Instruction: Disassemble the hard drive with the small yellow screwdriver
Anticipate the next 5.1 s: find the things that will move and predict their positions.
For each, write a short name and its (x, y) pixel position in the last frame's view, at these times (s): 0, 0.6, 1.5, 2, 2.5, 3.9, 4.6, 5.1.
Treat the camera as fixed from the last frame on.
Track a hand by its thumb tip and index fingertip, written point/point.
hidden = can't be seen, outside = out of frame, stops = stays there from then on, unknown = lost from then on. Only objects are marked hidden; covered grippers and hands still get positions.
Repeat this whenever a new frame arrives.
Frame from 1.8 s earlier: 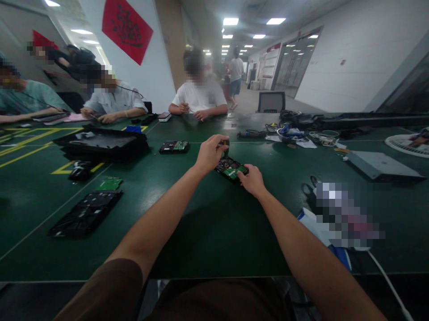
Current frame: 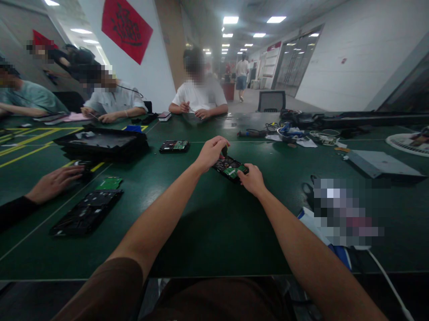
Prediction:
left hand: (226, 142)/(229, 146) (228, 143)/(232, 144) (227, 144)/(229, 137) stops

